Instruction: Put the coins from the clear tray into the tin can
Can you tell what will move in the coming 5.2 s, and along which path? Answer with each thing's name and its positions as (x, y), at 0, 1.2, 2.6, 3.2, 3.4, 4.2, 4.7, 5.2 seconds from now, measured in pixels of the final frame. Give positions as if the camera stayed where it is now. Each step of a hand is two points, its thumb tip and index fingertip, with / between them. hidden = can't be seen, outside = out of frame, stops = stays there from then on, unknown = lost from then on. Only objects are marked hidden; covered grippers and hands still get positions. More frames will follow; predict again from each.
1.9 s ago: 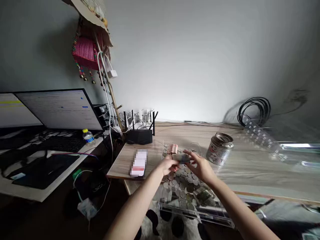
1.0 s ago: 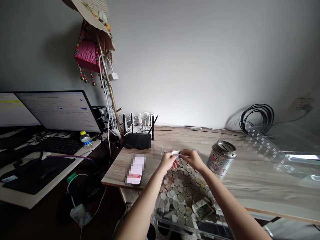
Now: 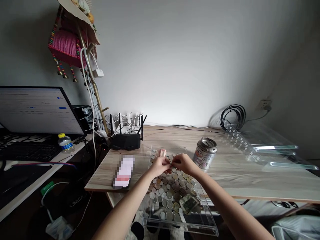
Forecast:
blue-grey banknote: (170, 162) (204, 141) hidden hidden hidden hidden hidden hidden
green banknote: (189, 203) (189, 203) (179, 169) (174, 166) (173, 167) (183, 155) (210, 141) hidden
left hand: (173, 164)/(171, 163) (169, 161)/(170, 164) (182, 170)/(178, 166) (176, 166)/(176, 167) (173, 165)/(174, 167) (174, 164)/(172, 165) (172, 166)/(172, 168) (172, 166)/(171, 170)
right hand: (173, 163)/(173, 165) (206, 143)/(206, 139) (183, 171)/(181, 174) (177, 165)/(177, 166) (179, 166)/(175, 166) (188, 157)/(187, 156) (213, 143)/(212, 143) unknown

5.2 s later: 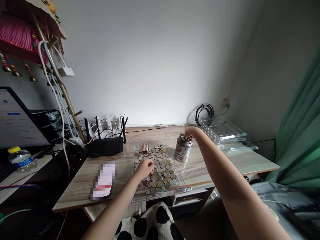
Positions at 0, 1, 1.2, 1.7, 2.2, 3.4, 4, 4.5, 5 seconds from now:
pink banknote: (144, 148) hidden hidden (148, 145) (156, 169) (154, 166) (181, 136) (187, 137) hidden
left hand: (154, 164)/(154, 168) (146, 153)/(148, 148) (146, 151)/(148, 147) (146, 143)/(147, 145) (154, 162)/(155, 161) (155, 162)/(156, 168) (152, 164)/(154, 165) (156, 174)/(156, 171) (156, 175)/(156, 172)

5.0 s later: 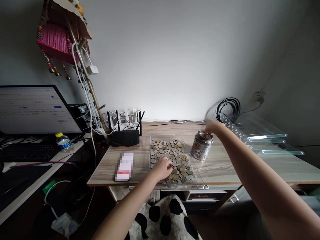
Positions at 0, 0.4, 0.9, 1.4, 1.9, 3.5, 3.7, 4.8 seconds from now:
left hand: (173, 168)/(173, 166) (174, 168)/(173, 165) (174, 169)/(173, 165) (174, 169)/(173, 165) (174, 169)/(173, 165) (165, 161)/(167, 160) (166, 162)/(168, 161) (169, 155)/(173, 156)
right hand: (207, 133)/(208, 132) (206, 135)/(206, 135) (206, 136)/(206, 137) (201, 130)/(205, 130) (207, 130)/(207, 130) unknown

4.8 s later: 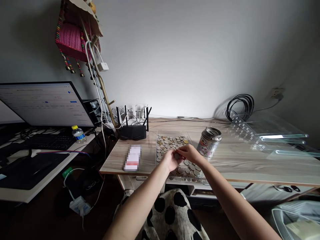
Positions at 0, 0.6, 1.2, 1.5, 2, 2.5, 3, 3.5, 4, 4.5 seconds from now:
handful of coins: (177, 155) (174, 158) (176, 158) (180, 161) hidden hidden hidden hidden hidden hidden
handful of coins: hidden hidden hidden hidden hidden hidden (171, 165) (171, 167) (170, 167) (162, 157)
left hand: (176, 149)/(179, 150) (172, 153)/(175, 153) (179, 155)/(182, 153) (185, 160)/(187, 158) (172, 156)/(174, 150) (169, 168)/(172, 168) (169, 173)/(171, 164) (167, 175)/(170, 166) (166, 175)/(169, 172) (166, 155)/(167, 154)
right hand: (176, 151)/(177, 156) (210, 130)/(212, 130) (202, 137)/(200, 136) (214, 131)/(214, 132) (177, 151)/(175, 144) (178, 175)/(171, 162) (175, 175)/(171, 167) (173, 173)/(170, 170) (171, 173)/(170, 169) (171, 175)/(170, 174)

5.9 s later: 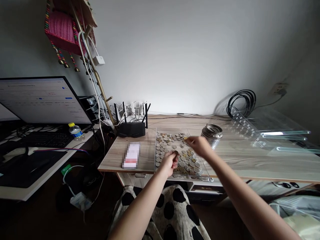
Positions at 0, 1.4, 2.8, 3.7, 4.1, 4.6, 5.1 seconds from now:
handful of coins: hidden hidden hidden (179, 166) (179, 167) (172, 155) (173, 157)
left hand: (177, 151)/(177, 154) (175, 152)/(178, 152) (169, 148)/(174, 148) (171, 150)/(174, 149) (171, 150)/(173, 149) (170, 149)/(173, 149) (173, 153)/(173, 151)
right hand: (188, 139)/(188, 141) (214, 126)/(214, 125) (198, 175)/(186, 160) (184, 173)/(178, 167) (182, 173)/(180, 173) (169, 152)/(171, 157) (216, 127)/(216, 127)

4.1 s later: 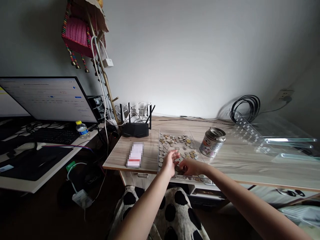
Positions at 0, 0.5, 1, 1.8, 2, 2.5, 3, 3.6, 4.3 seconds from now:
handful of coins: (182, 169) (175, 156) (176, 158) stops
left hand: (174, 151)/(177, 150) (173, 151)/(177, 150) (176, 155)/(177, 152) (179, 160)/(182, 155) (179, 159)/(180, 152) (180, 155)/(182, 152) (182, 158)/(183, 151) (179, 159)/(179, 152) (178, 154)/(179, 152)
right hand: (185, 175)/(183, 175) (172, 153)/(174, 158) (220, 131)/(219, 131) (212, 131)/(212, 129) (216, 130)/(218, 130) (181, 153)/(182, 158) (179, 155)/(176, 153) (217, 131)/(218, 131) (217, 129)/(218, 130)

